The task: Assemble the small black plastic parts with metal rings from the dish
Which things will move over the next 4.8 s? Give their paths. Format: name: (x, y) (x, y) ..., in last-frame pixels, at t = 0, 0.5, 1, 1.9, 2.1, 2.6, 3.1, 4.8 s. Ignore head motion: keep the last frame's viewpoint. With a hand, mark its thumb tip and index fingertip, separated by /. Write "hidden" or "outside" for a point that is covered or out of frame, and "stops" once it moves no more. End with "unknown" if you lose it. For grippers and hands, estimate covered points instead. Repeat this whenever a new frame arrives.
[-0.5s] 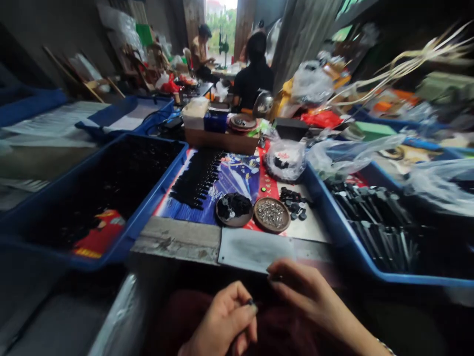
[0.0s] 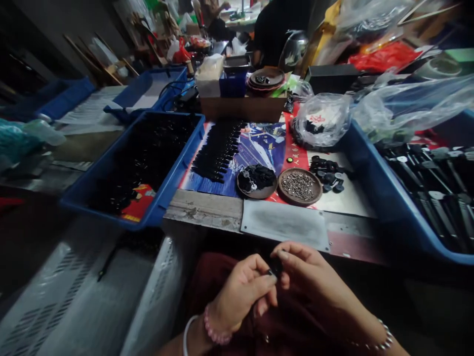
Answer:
long black plastic piece with metal end: (270, 274) (269, 273) (269, 273) (268, 275) (269, 273) (259, 263) (255, 253) hidden
small round black cap: (276, 265) (280, 267) (282, 267) (271, 273) (271, 272) (261, 263) (257, 251) hidden
left hand: (277, 275)/(270, 281) (276, 273)/(269, 279) (275, 273)/(269, 278) (278, 282)/(270, 257) (277, 278)/(269, 256) (264, 269)/(263, 252) (255, 258)/(257, 244) unknown
right hand: (277, 251)/(275, 258) (282, 247)/(279, 255) (283, 250)/(294, 261) (269, 255)/(283, 269) (267, 257)/(281, 269) (262, 246)/(265, 258) (266, 239)/(266, 247) (297, 208)/(285, 207)

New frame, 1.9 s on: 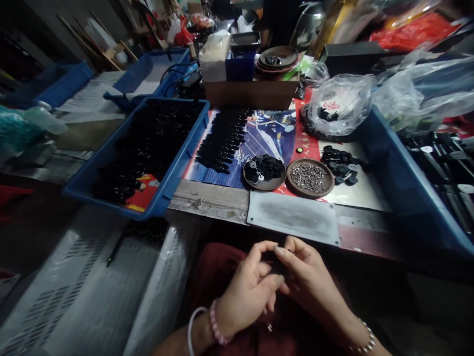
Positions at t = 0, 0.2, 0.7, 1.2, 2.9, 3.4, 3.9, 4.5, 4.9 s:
long black plastic piece with metal end: (274, 266) (275, 265) (266, 254) (261, 244) hidden (268, 250) (269, 252) (277, 268) (274, 275)
small round black cap: (278, 265) (277, 264) (268, 254) (263, 243) hidden hidden hidden hidden hidden
left hand: (285, 274)/(276, 249) (284, 270)/(275, 247) (271, 261)/(269, 243) (262, 250)/(263, 236) unknown
right hand: (276, 247)/(289, 261) (274, 249)/(288, 261) (270, 238)/(272, 249) (274, 231)/(273, 239) (309, 200)/(295, 199) (281, 268)/(279, 270) (274, 265)/(276, 268) (285, 258)/(279, 267) (281, 269)/(274, 276)

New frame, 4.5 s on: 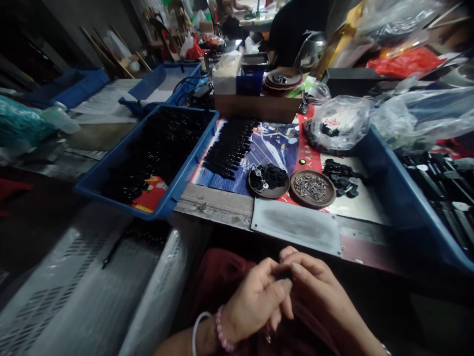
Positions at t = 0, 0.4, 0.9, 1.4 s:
long black plastic piece with metal end: (282, 274) (280, 280) (289, 296) (287, 285)
left hand: (291, 279)/(291, 277) (283, 283)/(286, 286) (302, 297)/(299, 291) (294, 292)/(294, 286)
right hand: (290, 264)/(284, 273) (288, 273)/(280, 281) (300, 282)/(291, 291) (293, 271)/(287, 280)

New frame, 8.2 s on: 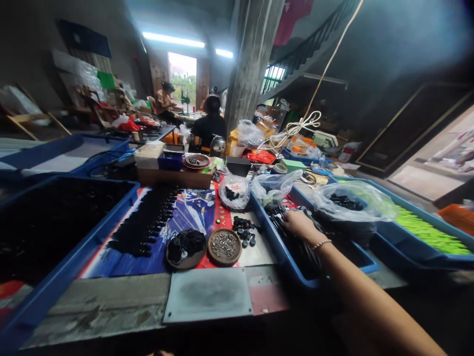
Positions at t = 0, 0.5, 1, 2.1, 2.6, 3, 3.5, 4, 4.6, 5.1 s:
long black plastic piece with metal end: hidden (282, 208) outside outside outside outside outside outside outside outside
small black ring insert: hidden hidden hidden hidden (189, 246) outside outside outside outside outside
right hand: (279, 220)/(283, 220) (282, 216)/(283, 216) outside (189, 260)/(188, 260) (192, 256)/(190, 255) (159, 347)/outside outside outside outside outside

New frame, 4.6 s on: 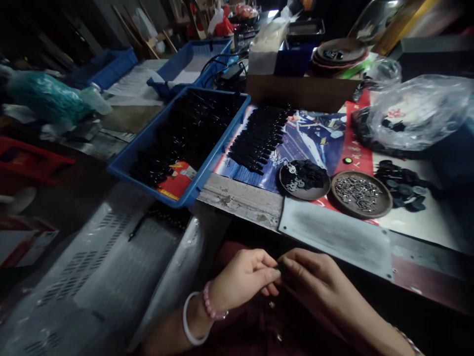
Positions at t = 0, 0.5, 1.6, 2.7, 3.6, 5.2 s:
long black plastic piece with metal end: (276, 270) (291, 274) (304, 271) (310, 286) (309, 288) (294, 228)
small black ring insert: (280, 269) (294, 274) hidden hidden hidden hidden
small round black cap: hidden hidden (427, 207) (331, 283) (317, 286) hidden
left hand: (284, 270)/(279, 272) (299, 280)/(287, 279) (311, 273)/(300, 278) (320, 291)/(306, 291) (321, 294)/(309, 294) (306, 233)/(290, 225)
right hand: (281, 259)/(282, 275) (301, 269)/(288, 270) (421, 210)/(424, 218) (332, 267)/(320, 265) (314, 274)/(323, 288) (364, 189)/(356, 189)

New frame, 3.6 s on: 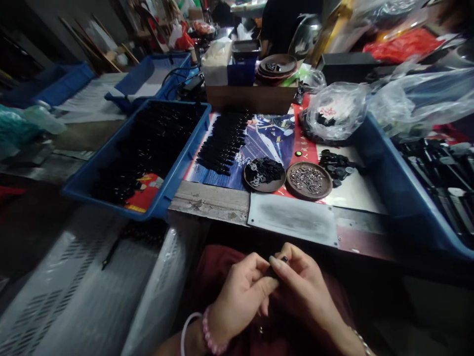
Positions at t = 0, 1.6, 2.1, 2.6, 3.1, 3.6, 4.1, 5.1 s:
long black plastic piece with metal end: (271, 272) (254, 221) (262, 226) (270, 231) (267, 235) (262, 245) (267, 249) (267, 265)
left hand: (280, 274)/(273, 277) (262, 223)/(252, 219) unknown
right hand: (272, 258)/(284, 269) (310, 178)/(306, 179) (307, 170)/(309, 171) (314, 184)/(313, 189) (280, 237)/(281, 246) (268, 250)/(270, 247) (268, 252)/(268, 228) (271, 259)/(273, 266)

